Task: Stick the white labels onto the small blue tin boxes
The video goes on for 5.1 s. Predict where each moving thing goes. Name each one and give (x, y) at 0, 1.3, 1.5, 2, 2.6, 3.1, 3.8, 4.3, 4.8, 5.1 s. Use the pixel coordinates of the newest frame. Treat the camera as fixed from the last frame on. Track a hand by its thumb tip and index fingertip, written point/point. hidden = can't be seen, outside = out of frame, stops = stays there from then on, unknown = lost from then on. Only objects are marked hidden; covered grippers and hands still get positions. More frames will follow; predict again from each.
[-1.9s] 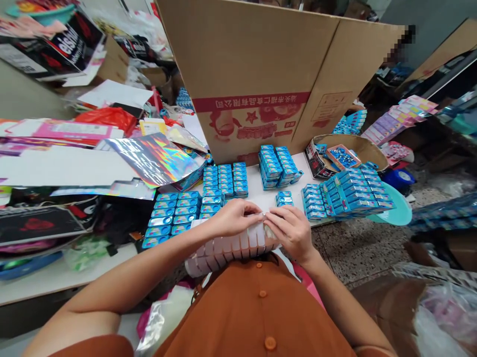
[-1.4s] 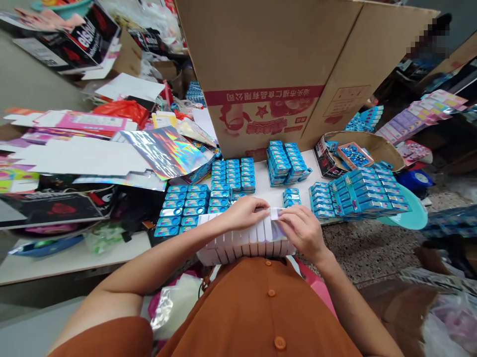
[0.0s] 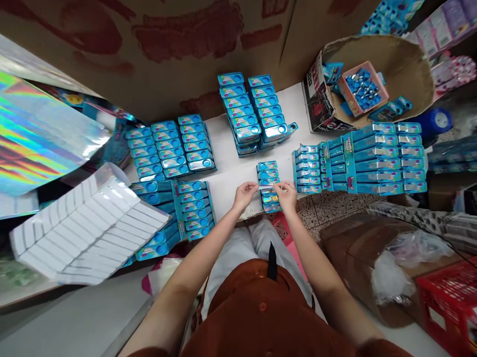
sheet of white labels: (91, 228) (91, 228) (91, 228) (103, 230) (87, 309) (107, 335) outside outside outside outside
left hand: (260, 187)/(258, 187) (262, 180)/(259, 182) (263, 186)/(259, 188) (76, 184)/(67, 177) (92, 269)/(121, 257) (123, 317)/(153, 287) (121, 327)/(153, 303) outside/(144, 337) outside/(143, 331) outside/(142, 340)
right hand: (275, 185)/(275, 186) (274, 182)/(283, 182) (276, 183)/(283, 183) (278, 197)/(281, 194) (179, 264)/(157, 251) (163, 293)/(161, 281) (166, 321)/(130, 334) outside/(162, 340) outside (169, 346)/outside

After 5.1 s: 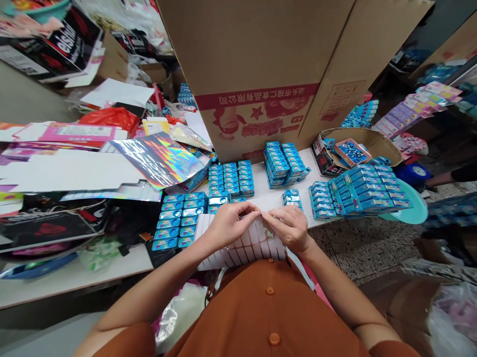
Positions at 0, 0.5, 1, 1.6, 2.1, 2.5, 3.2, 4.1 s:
sheet of white labels: (238, 246) (245, 246) (240, 215) (235, 189) (236, 216) (242, 225) (240, 251) (241, 256)
left hand: (259, 212)/(259, 217) (256, 213)/(259, 219) (253, 210)/(257, 209) (258, 208)/(264, 195) (258, 207)/(260, 207) (263, 211)/(252, 216) (264, 220)/(251, 228) (264, 228)/(258, 236)
right hand: (270, 222)/(259, 217) (269, 220)/(264, 214) (274, 207)/(276, 198) (272, 204)/(266, 205) (271, 206)/(269, 201) (270, 204)/(270, 200) (271, 222)/(259, 212) (275, 236)/(261, 232)

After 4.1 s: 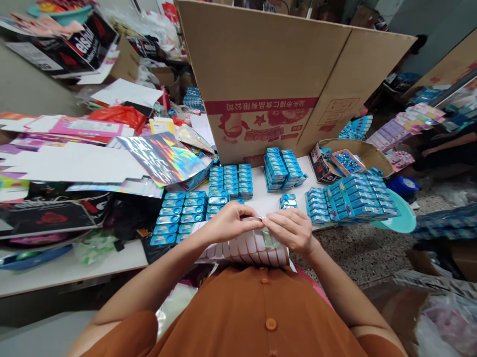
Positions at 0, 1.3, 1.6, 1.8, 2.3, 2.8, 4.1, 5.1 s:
sheet of white labels: (240, 248) (262, 220) (267, 227) (271, 228) (278, 230) (273, 225) (287, 227) (283, 228)
left hand: (262, 223)/(256, 231) (255, 207)/(240, 186) (251, 199)/(252, 198) (257, 205)/(254, 210) (262, 215)/(268, 214) stops
right hand: (272, 230)/(260, 226) (272, 205)/(267, 210) (268, 214)/(267, 221) (272, 216)/(266, 210) (272, 215)/(263, 205) (273, 218)/(265, 214) (274, 220)/(265, 214) (273, 219)/(267, 210)

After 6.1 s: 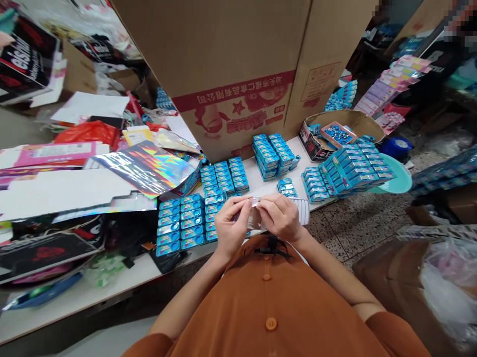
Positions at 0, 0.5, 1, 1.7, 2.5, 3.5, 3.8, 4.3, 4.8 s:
sheet of white labels: (277, 214) (247, 197) (209, 191) (167, 185) stops
small white label: (256, 202) (257, 202) (269, 189) (273, 191) (279, 188) stops
left hand: (250, 205)/(255, 203) (214, 190)/(217, 190) unknown
right hand: (260, 209)/(256, 206) (268, 203)/(263, 202) (280, 187)/(279, 191) (277, 212)/(271, 200) (293, 205)/(286, 203) (287, 184)/(288, 186) stops

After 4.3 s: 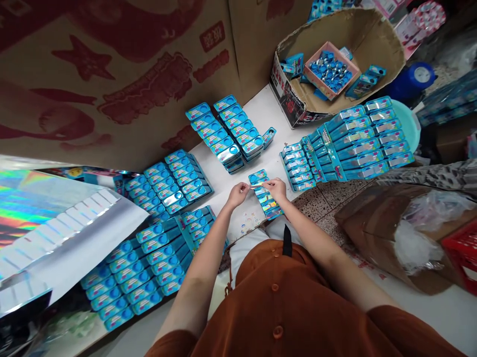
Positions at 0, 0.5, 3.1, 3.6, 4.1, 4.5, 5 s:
sheet of white labels: (71, 238) (71, 238) (194, 264) (215, 261) (252, 262) (251, 289) (251, 325)
right hand: (263, 183)/(264, 184) (262, 183)/(263, 185) (273, 325)/(269, 298) outside/(294, 335) (306, 336)/(302, 305) outside outside

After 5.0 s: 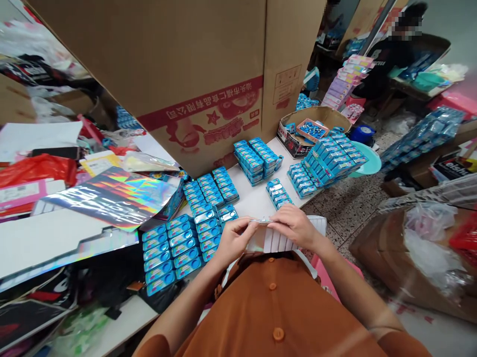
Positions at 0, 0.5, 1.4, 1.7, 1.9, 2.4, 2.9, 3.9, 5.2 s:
sheet of white labels: (283, 236) (279, 211) (283, 228) (277, 238) (282, 238) (283, 227) (288, 233) (281, 237) (273, 237)
left hand: (260, 223)/(260, 232) (257, 221)/(256, 237) (260, 226)/(264, 226) (266, 236)/(269, 236) (263, 237)/(270, 238) (264, 234)/(266, 244) (267, 233)/(268, 245) (270, 235)/(266, 242) (272, 224)/(271, 237)
right hand: (269, 226)/(267, 225) (263, 228)/(263, 227) (266, 230)/(266, 228) (271, 238)/(271, 239) (270, 238)/(271, 238) (274, 239)/(268, 233) (278, 239)/(273, 233) (287, 213)/(285, 204) (279, 226)/(272, 225)

